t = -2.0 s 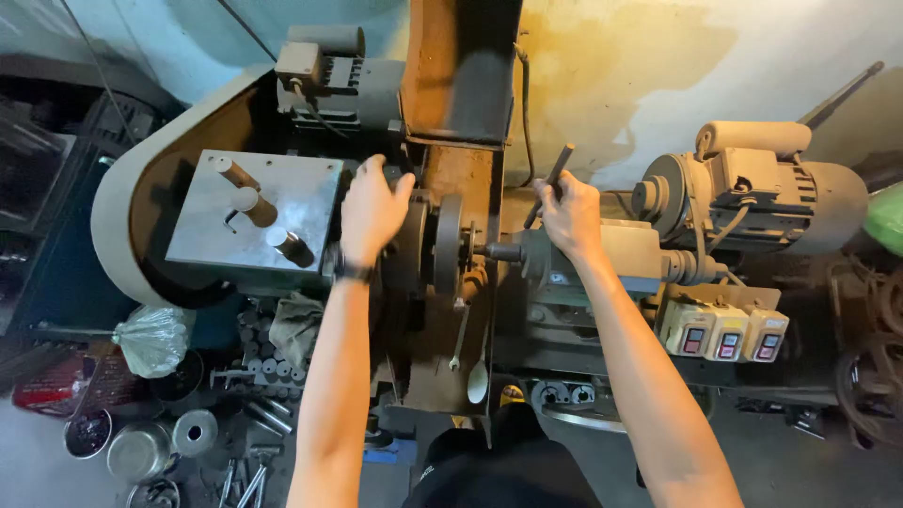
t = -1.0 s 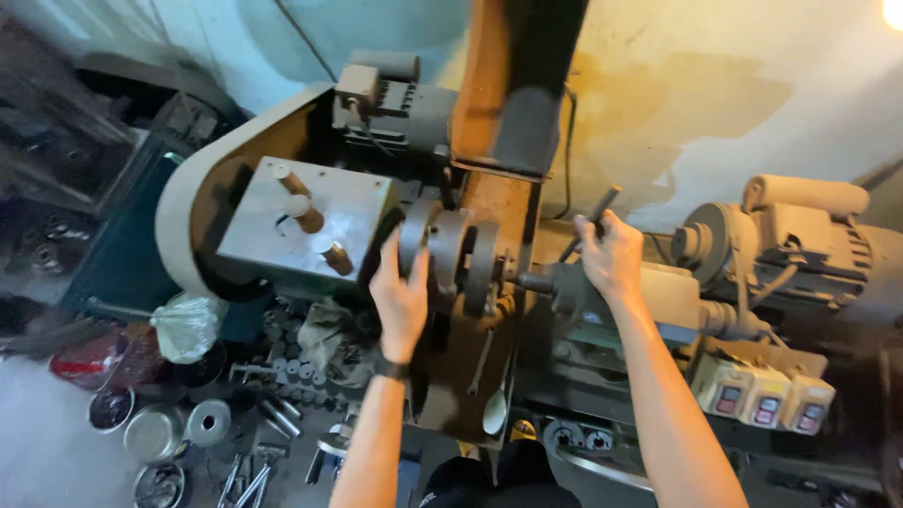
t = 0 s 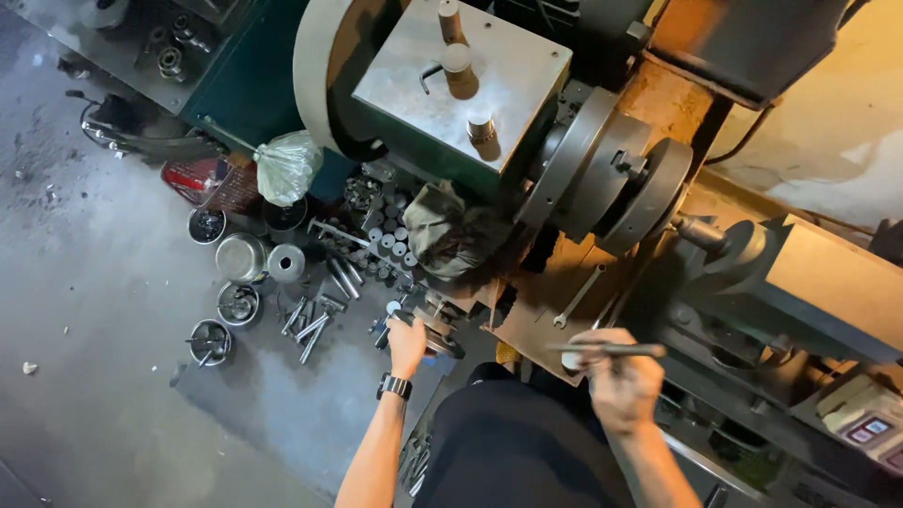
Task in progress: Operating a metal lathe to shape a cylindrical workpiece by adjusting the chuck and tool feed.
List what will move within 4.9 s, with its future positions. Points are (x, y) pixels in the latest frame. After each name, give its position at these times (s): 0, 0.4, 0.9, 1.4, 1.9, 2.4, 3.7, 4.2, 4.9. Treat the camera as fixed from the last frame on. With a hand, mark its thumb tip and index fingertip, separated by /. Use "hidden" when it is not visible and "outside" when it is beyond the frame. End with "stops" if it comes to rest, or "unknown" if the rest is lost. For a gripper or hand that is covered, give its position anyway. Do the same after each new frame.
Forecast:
dark metal rod: (607, 349) (866, 208) (825, 198) (829, 203) (831, 205) outside (860, 219) (851, 221) (860, 224)
round steel lathe chuck: (607, 178) (607, 178) (582, 184) (587, 181) (607, 185) (609, 185) (597, 192) (595, 190) (632, 192)
chrome feed handwheel: (425, 333) (452, 347) (452, 351) (453, 355) (448, 349) (443, 344) hidden (459, 365) (459, 365)
left hand: (417, 318)/(398, 324) (450, 305)/(419, 305) (611, 101)/(580, 104) (540, 253)/(528, 220) (609, 150)/(593, 118) (416, 322)/(400, 313) (638, 114)/(604, 99) (546, 242)/(527, 209) (600, 188)/(587, 150)
right hand: (590, 346)/(583, 342) (893, 222)/(883, 220) (811, 190)/(817, 193) (816, 193)/(816, 196) (816, 197)/(817, 200) outside (859, 204)/(836, 210) (848, 206)/(828, 214) (859, 209)/(833, 218)

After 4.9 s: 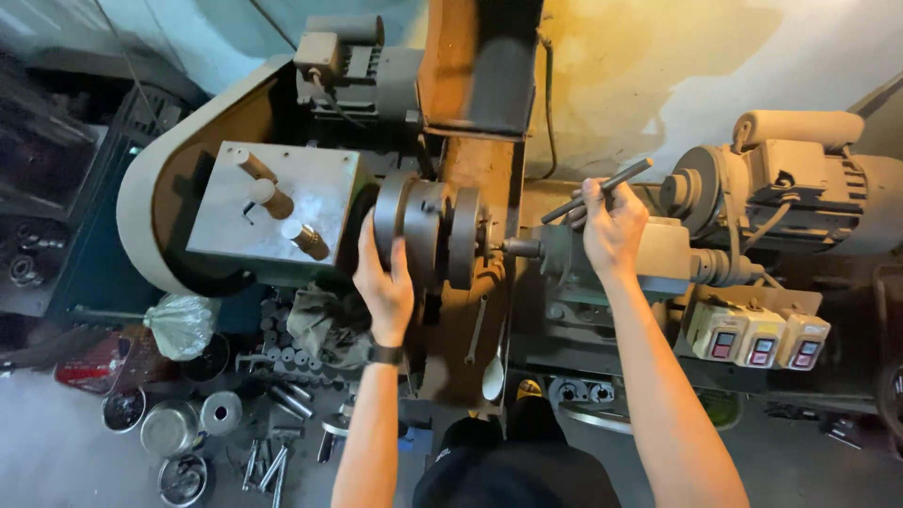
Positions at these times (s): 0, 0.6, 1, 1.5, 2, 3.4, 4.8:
dark metal rod: (597, 190) (569, 284) (482, 341) (588, 199) (589, 200) (589, 206) (594, 181)
left hand: (402, 239)/(379, 215) (344, 409)/(333, 423) (358, 414)/(341, 426) (362, 398)/(331, 410) (409, 176)/(394, 186) (405, 240)/(379, 215) (400, 250)/(372, 228)
right hand: (588, 181)/(582, 192) (584, 272)/(562, 283) (475, 335)/(468, 343) (582, 192)/(585, 203) (582, 189)/(578, 197) (581, 197)/(577, 208) (587, 175)/(587, 178)

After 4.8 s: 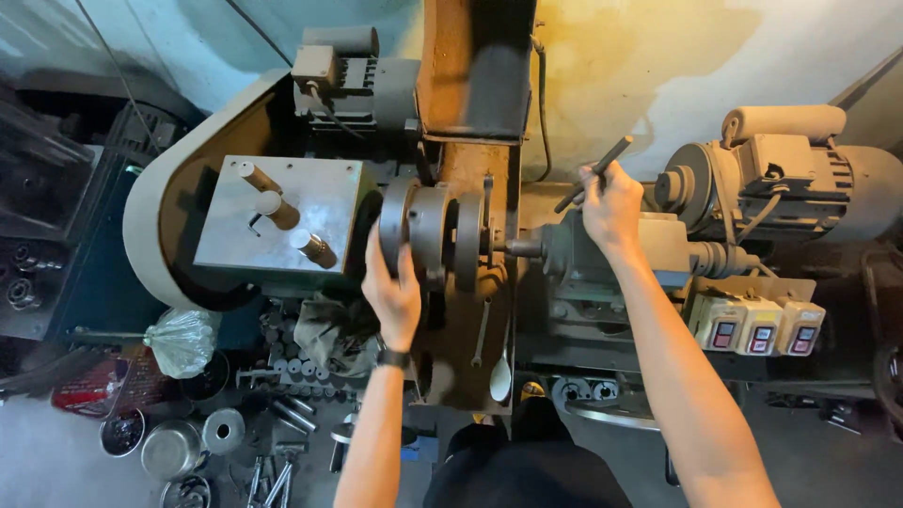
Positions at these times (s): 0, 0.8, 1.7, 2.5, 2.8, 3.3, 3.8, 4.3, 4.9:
dark metal rod: (594, 174) (587, 177) (586, 183) (428, 393) (451, 376) (608, 194) (604, 194) (602, 197) (634, 232)
chrome feed handwheel: (356, 442) (356, 442) (356, 442) (364, 423) (367, 421) (359, 433) stops
left hand: (404, 245)/(376, 224) (405, 223)/(382, 199) (405, 270)/(374, 250) (356, 412)/(326, 421) (356, 411)/(340, 422) (401, 342)/(378, 317) (410, 200)/(393, 189) (417, 239)/(383, 214) (394, 346)/(377, 330)
right hand: (587, 168)/(587, 172) (577, 173)/(580, 179) (578, 179)/(582, 183) (416, 398)/(413, 396) (441, 377)/(434, 379) (615, 182)/(609, 188) (598, 185)/(592, 192) (594, 189)/(591, 195) (632, 226)/(619, 224)

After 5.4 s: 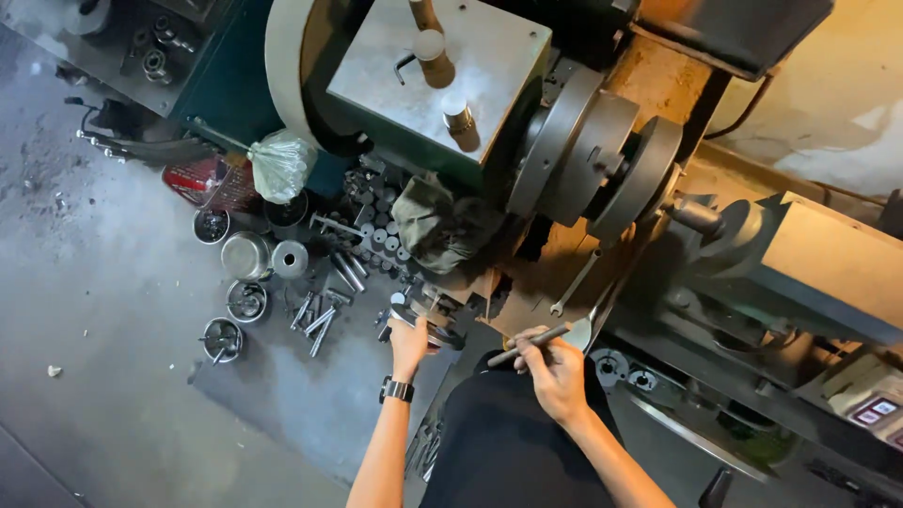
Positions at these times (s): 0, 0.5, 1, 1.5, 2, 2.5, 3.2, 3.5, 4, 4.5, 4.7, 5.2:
dark metal rod: (529, 344) (545, 340) (856, 234) (846, 185) (835, 186) (841, 189) (833, 187) (827, 191) (822, 192) (762, 100) (708, 91) (800, 86)
round steel lathe chuck: (593, 159) (593, 159) (593, 159) (576, 166) (580, 164) (593, 166) (569, 169) (587, 171) (592, 172) (573, 170) stops
chrome feed handwheel: (425, 327) (426, 327) (441, 344) (457, 353) (483, 366) stops
left hand: (422, 315)/(408, 318) (419, 314)/(403, 319) (445, 305)/(419, 294) (591, 86)/(558, 88) (518, 243)/(500, 207) (561, 166)/(545, 125) (584, 90)/(551, 94) (549, 182)/(527, 142) (567, 141)/(555, 106) (598, 87)/(559, 92) (602, 86)/(560, 95) (595, 86)/(555, 92)
right hand: (526, 343)/(518, 344) (540, 337)/(530, 336) (883, 221)/(857, 217) (847, 171)/(827, 175) (835, 171)/(820, 178) (840, 174)/(823, 178) (835, 170)/(818, 178) (828, 175)/(811, 181) (822, 178)/(806, 182) (765, 78)/(750, 99) (698, 80)/(700, 104) (808, 72)/(790, 75)

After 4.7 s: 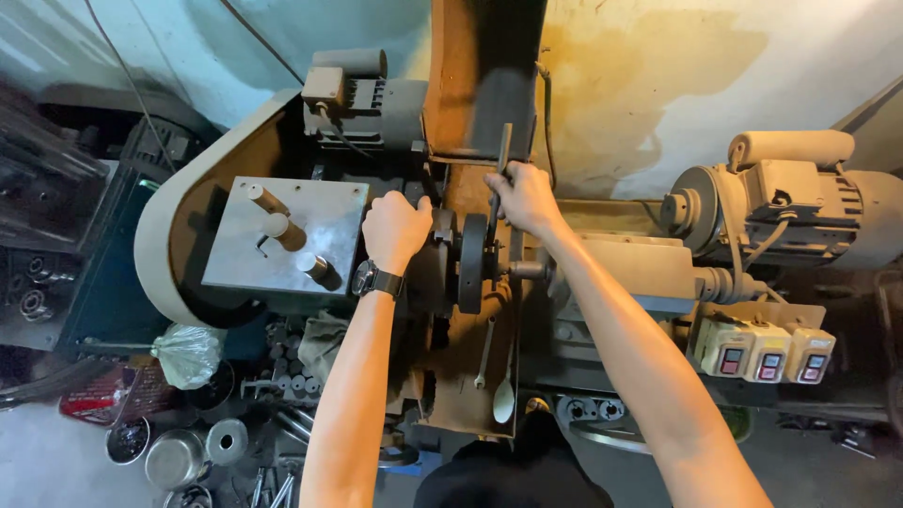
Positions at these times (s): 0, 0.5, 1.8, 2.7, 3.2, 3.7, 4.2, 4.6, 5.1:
dark metal rod: (499, 181) (548, 165) (587, 205) (585, 203) (594, 195) (499, 188) (596, 177) (588, 199) (585, 202)
left hand: (427, 198)/(402, 212) (421, 200)/(396, 211) (413, 320)/(387, 303) (412, 327)/(387, 305) (422, 198)/(403, 202) (427, 193)/(405, 206) (421, 202)/(398, 214) (414, 334)/(395, 314) (427, 201)/(405, 204)
right hand: (489, 176)/(500, 190) (546, 157)/(539, 160) (576, 199)/(579, 203) (578, 198)/(579, 201) (582, 189)/(579, 195) (488, 182)/(497, 196) (590, 172)/(589, 170) (580, 195)/(582, 196) (575, 197)/(582, 194)

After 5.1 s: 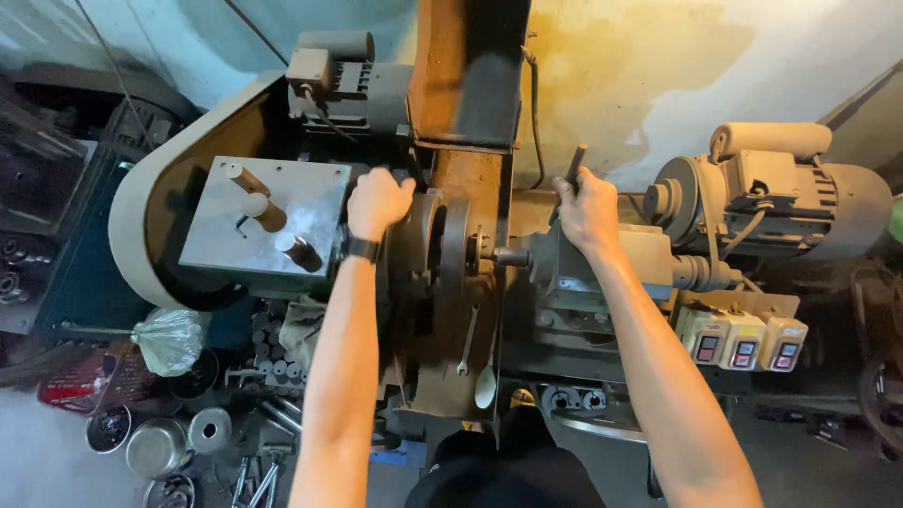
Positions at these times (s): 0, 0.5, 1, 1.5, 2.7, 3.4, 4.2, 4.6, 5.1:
dark metal rod: (567, 185) (568, 183) (573, 180) (642, 236) (516, 348) (588, 195) stops
chrome feed handwheel: (356, 434) (356, 434) (354, 429) (353, 425) (360, 421) (363, 428) (372, 451) (372, 451) hidden
left hand: (411, 183)/(389, 186) (399, 327)/(372, 305) (398, 196)/(374, 188) (345, 400)/(333, 400) (346, 414)/(325, 428) (415, 179)/(394, 185) (402, 204)/(377, 176) (397, 260)/(367, 238) (407, 191)/(379, 169)
right hand: (557, 180)/(565, 177) (559, 179)/(564, 176) (566, 176)/(569, 175) (657, 229)/(640, 231) (511, 340)/(497, 342) (582, 186)/(578, 192) (574, 191)/(570, 197) stops

